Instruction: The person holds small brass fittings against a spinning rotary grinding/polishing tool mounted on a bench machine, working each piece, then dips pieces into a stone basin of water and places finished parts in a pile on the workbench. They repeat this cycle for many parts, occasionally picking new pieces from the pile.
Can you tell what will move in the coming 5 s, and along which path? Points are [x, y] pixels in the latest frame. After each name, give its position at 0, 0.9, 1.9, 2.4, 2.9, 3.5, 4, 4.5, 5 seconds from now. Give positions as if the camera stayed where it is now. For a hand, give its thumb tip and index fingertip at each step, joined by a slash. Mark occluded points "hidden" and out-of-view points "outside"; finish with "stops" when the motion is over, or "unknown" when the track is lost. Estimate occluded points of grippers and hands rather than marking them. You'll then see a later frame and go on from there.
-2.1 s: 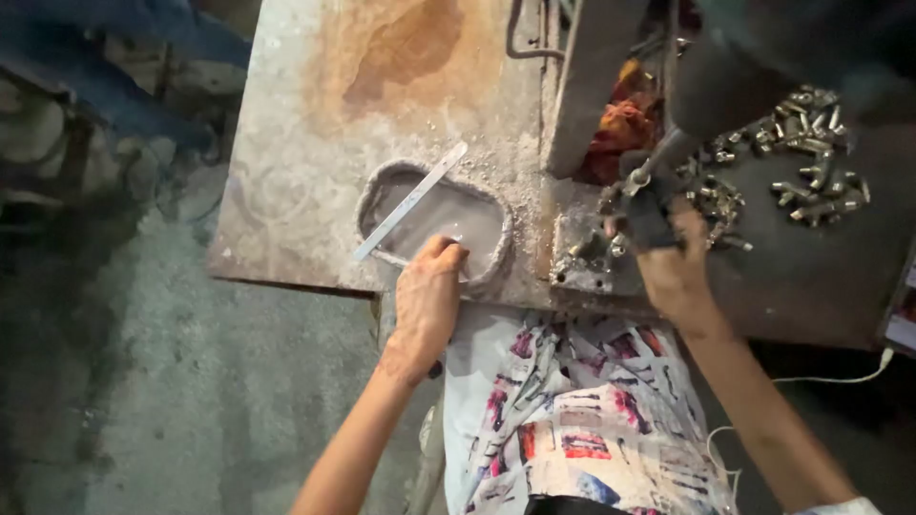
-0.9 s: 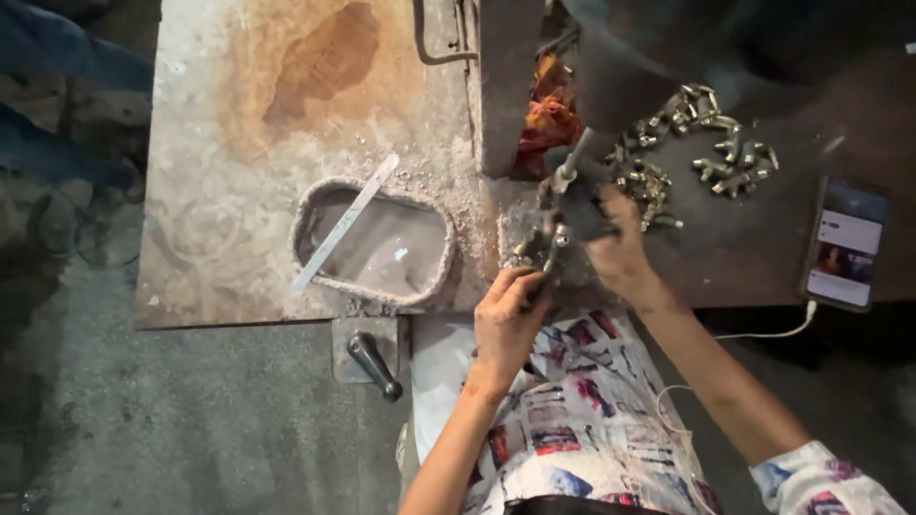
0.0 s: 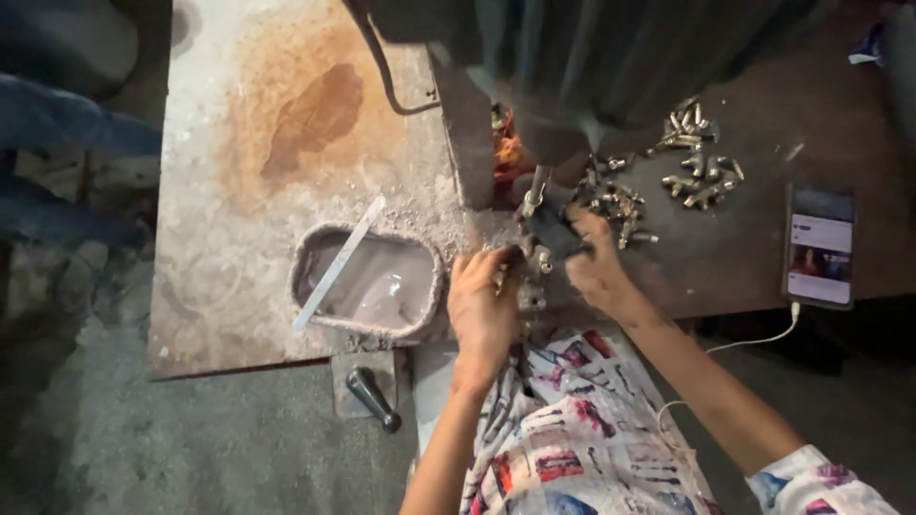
black rubber grip pad: [554, 226] [561, 270] [546, 260] [545, 239] [543, 225] [540, 203] [537, 206] [548, 220] [566, 229]
small brass fitting: [532, 200] [533, 239] hidden hidden hidden hidden hidden hidden hidden
small brass fitting: [542, 260] [542, 260] [527, 257] [534, 202] [532, 202] [527, 201] [525, 206] [526, 199] [510, 217]
small brass fitting: hidden hidden hidden hidden hidden [608, 287] [570, 275] [539, 265] [539, 265]
left hand: [518, 271]/[511, 248] [512, 276]/[523, 245] [534, 284]/[520, 246] [498, 243]/[491, 218] [590, 257]/[583, 220] [582, 295]/[586, 265] [546, 281]/[551, 256] [488, 349]/[512, 317] [412, 328]/[414, 322]
right hand: [567, 255]/[562, 214] [572, 273]/[569, 243] [577, 292]/[559, 250] [568, 267]/[577, 232] [557, 273]/[561, 227] [568, 216]/[543, 184] [551, 216]/[531, 183] [558, 253]/[557, 215] [561, 258]/[561, 222]

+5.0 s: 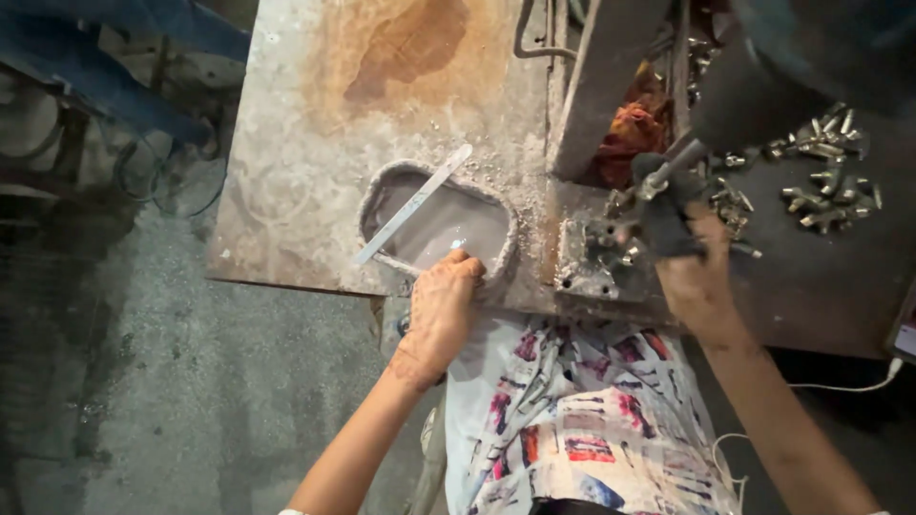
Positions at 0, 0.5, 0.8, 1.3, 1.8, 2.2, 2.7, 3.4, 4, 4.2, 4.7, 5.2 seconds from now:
black rubber grip pad: [666, 217] [645, 219] [637, 222] [631, 211] [642, 209] [644, 212] [649, 242] [612, 256] [619, 272] [746, 227] [730, 212] [754, 258]
small brass fitting: [653, 185] [632, 189] [627, 186] [616, 177] [630, 179] [632, 184] [626, 213] [612, 259] [628, 270] hidden hidden hidden
left hand: [471, 285]/[474, 280] [548, 300]/[547, 285] [596, 292]/[595, 274] [576, 253]/[598, 222] [563, 282]/[557, 263] [568, 275]/[558, 246] [622, 237]/[658, 200] [566, 267]/[577, 234] [609, 282]/[587, 237] [621, 293]/[598, 245] [578, 333]/[569, 304] [666, 319]/[668, 290]
right hand: [651, 247]/[662, 208] [652, 261]/[666, 216] [644, 244]/[660, 213] [643, 236]/[658, 197] [645, 249]/[648, 205] [645, 236]/[627, 211] [639, 249]/[630, 221] [650, 282]/[627, 246] [634, 297]/[620, 263] [727, 241]/[708, 230] [749, 240]/[753, 204] [749, 266]/[755, 242]

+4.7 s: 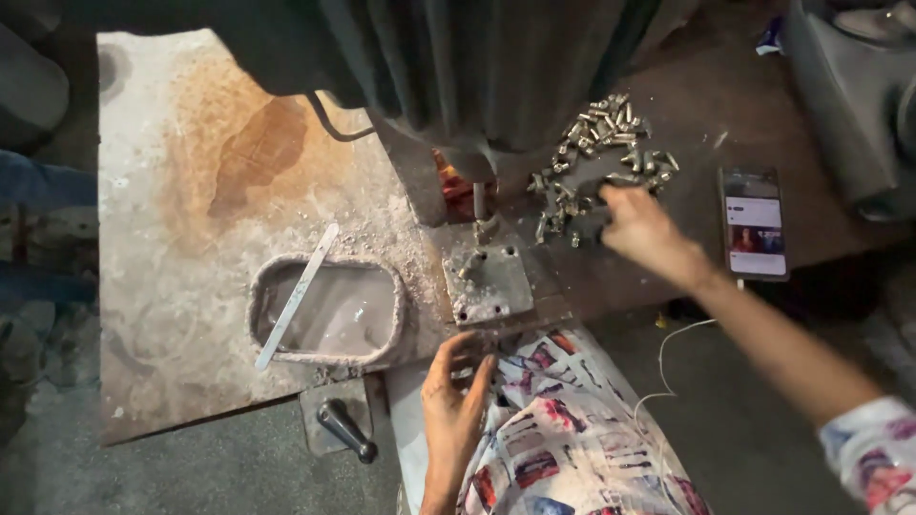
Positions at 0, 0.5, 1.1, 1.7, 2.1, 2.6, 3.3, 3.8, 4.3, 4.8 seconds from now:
black rubber grip pad: [591, 209] [621, 241] [668, 273] [545, 311] [485, 331] [443, 340] [510, 250] [492, 252] [489, 228] [490, 223]
small brass fitting: hidden hidden [640, 241] [521, 303] [467, 310] [415, 332] [492, 220] [465, 240] [467, 207] [468, 204]
left hand: [491, 361]/[476, 337] [555, 323]/[548, 297] [606, 186]/[599, 178] [367, 325]/[375, 316] [381, 347]/[383, 344] [375, 336]/[380, 326] [466, 273]/[456, 242] [565, 244]/[575, 214] [552, 255]/[547, 237] [498, 297]/[498, 277]
right hand: [614, 227]/[604, 197] [619, 249]/[616, 228] [694, 264]/[671, 246] [540, 309]/[522, 301] [489, 341]/[461, 326] [442, 351]/[441, 338] [525, 274]/[529, 248] [512, 266]/[510, 222] [511, 261]/[504, 220] [512, 249]/[502, 210]

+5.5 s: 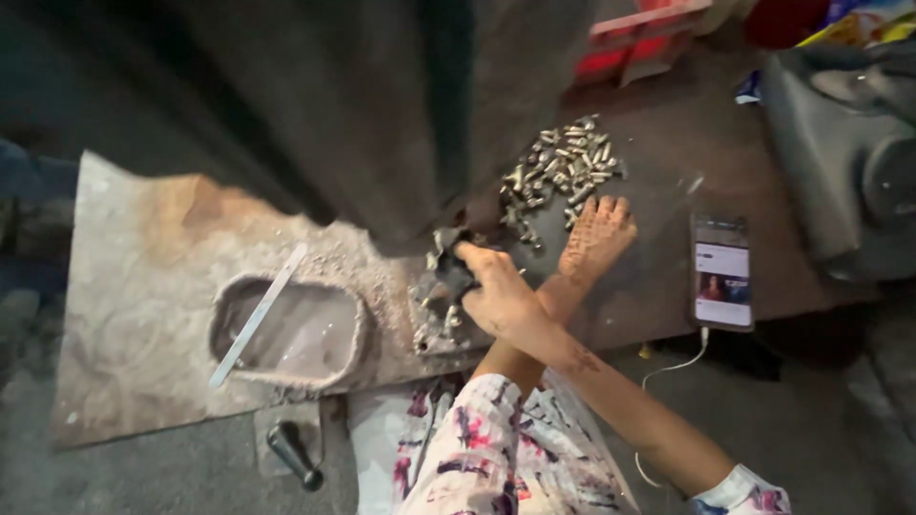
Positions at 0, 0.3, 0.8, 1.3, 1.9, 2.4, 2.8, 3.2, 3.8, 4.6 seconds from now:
black rubber grip pad: [457, 265] [460, 246] [478, 264] [470, 271] [475, 263] [478, 263] [475, 261] [464, 271] [459, 272] [505, 294]
small brass fitting: [438, 250] [435, 241] [460, 241] [454, 249] [457, 237] [458, 239] [458, 236] [447, 251] [441, 247] [484, 286]
left hand: [615, 221]/[615, 196] [552, 333]/[558, 315] [316, 366]/[324, 350] [317, 366]/[323, 353] [439, 370]/[432, 351] [443, 350]/[437, 319] [437, 321]/[435, 292] [425, 320]/[419, 297] [413, 351]/[399, 323] [414, 311]/[424, 285]
right hand: [476, 284]/[458, 251] [490, 281]/[478, 240] [480, 288]/[479, 262] [459, 281]/[442, 258] [476, 292]/[457, 265] [490, 294]/[482, 255] [490, 286]/[492, 256] [464, 281]/[444, 259] [456, 291]/[432, 263] [539, 323]/[524, 283]

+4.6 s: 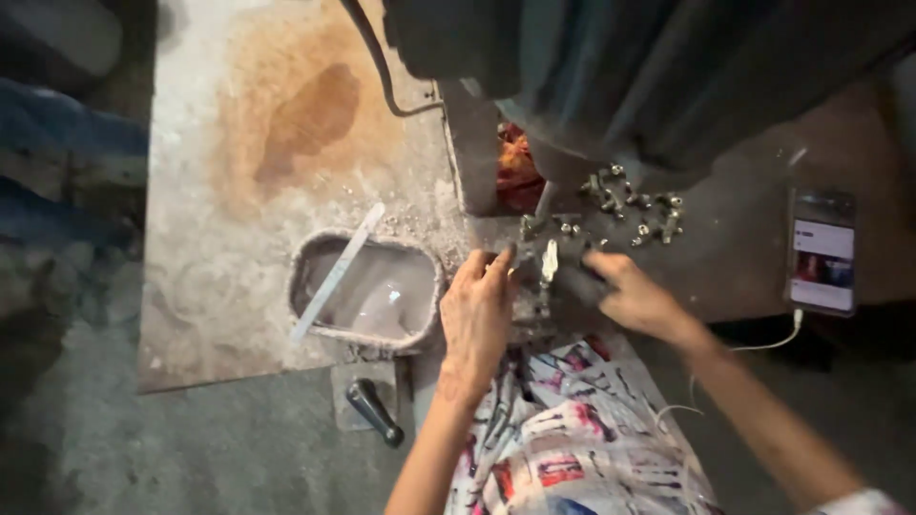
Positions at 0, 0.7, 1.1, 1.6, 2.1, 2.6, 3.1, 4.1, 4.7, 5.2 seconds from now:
black rubber grip pad: [572, 269] [541, 276] [556, 249] [541, 244] [532, 246] [550, 222] [548, 214] [563, 249] [553, 254] [562, 244]
small brass fitting: [532, 284] [525, 284] [538, 229] [530, 214] [511, 228] [523, 222] [528, 215] [542, 227] [527, 232] [542, 221]
small brass fitting: hidden hidden hidden hidden hidden [598, 328] [576, 315] [538, 292] stops
left hand: [495, 280]/[506, 254] [513, 322]/[506, 292] [539, 248]/[523, 218] [527, 240]/[504, 212] [588, 216]/[594, 192] [592, 332]/[590, 328] [537, 311]/[548, 275] [404, 347]/[410, 335] [443, 349]/[446, 336] [522, 335]/[512, 321]
right hand: [607, 298]/[593, 258] [570, 299]/[554, 278] [563, 269]/[547, 241] [551, 270]/[563, 240] [552, 266]/[550, 227] [579, 227]/[546, 200] [585, 231]/[555, 194] [559, 262]/[543, 246] [547, 266]/[533, 235] [571, 276]/[567, 245]

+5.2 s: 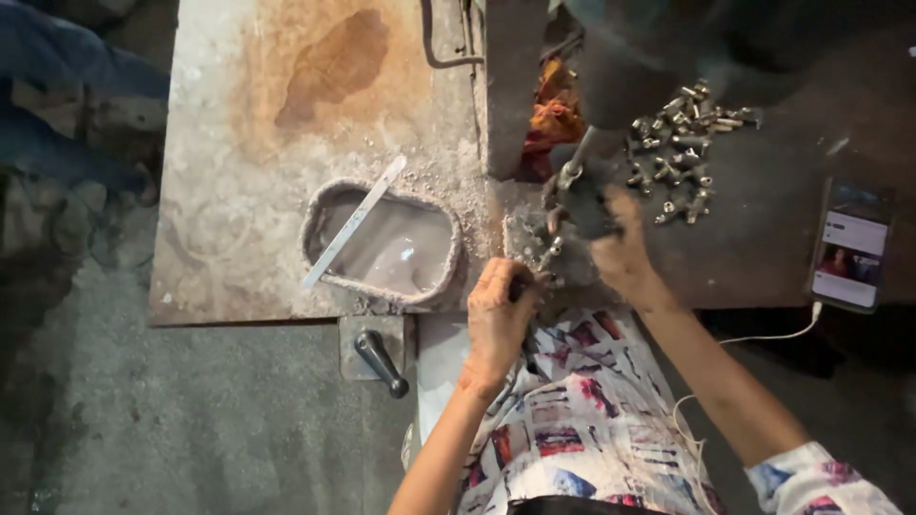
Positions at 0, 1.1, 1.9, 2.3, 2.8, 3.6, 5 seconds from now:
black rubber grip pad: [585, 203] [575, 194] [589, 210] [597, 245] [610, 210] [564, 209] [566, 178]
small brass fitting: [570, 175] [560, 168] [563, 194] [573, 234] hidden hidden hidden
small brass fitting: [552, 249] [552, 249] [552, 249] [552, 249] [552, 249] [553, 174] [541, 160]
left hand: [538, 288]/[529, 273] [521, 254]/[514, 235] [548, 201]/[531, 155] [531, 228]/[535, 198] [517, 258]/[515, 232] [553, 234]/[559, 198] [536, 265]/[537, 223]
right hand: [591, 236]/[591, 205] [579, 222]/[565, 189] [578, 211]/[570, 188] [626, 275]/[603, 238] [649, 226]/[629, 207] [583, 236]/[590, 202] [579, 199]/[566, 164]

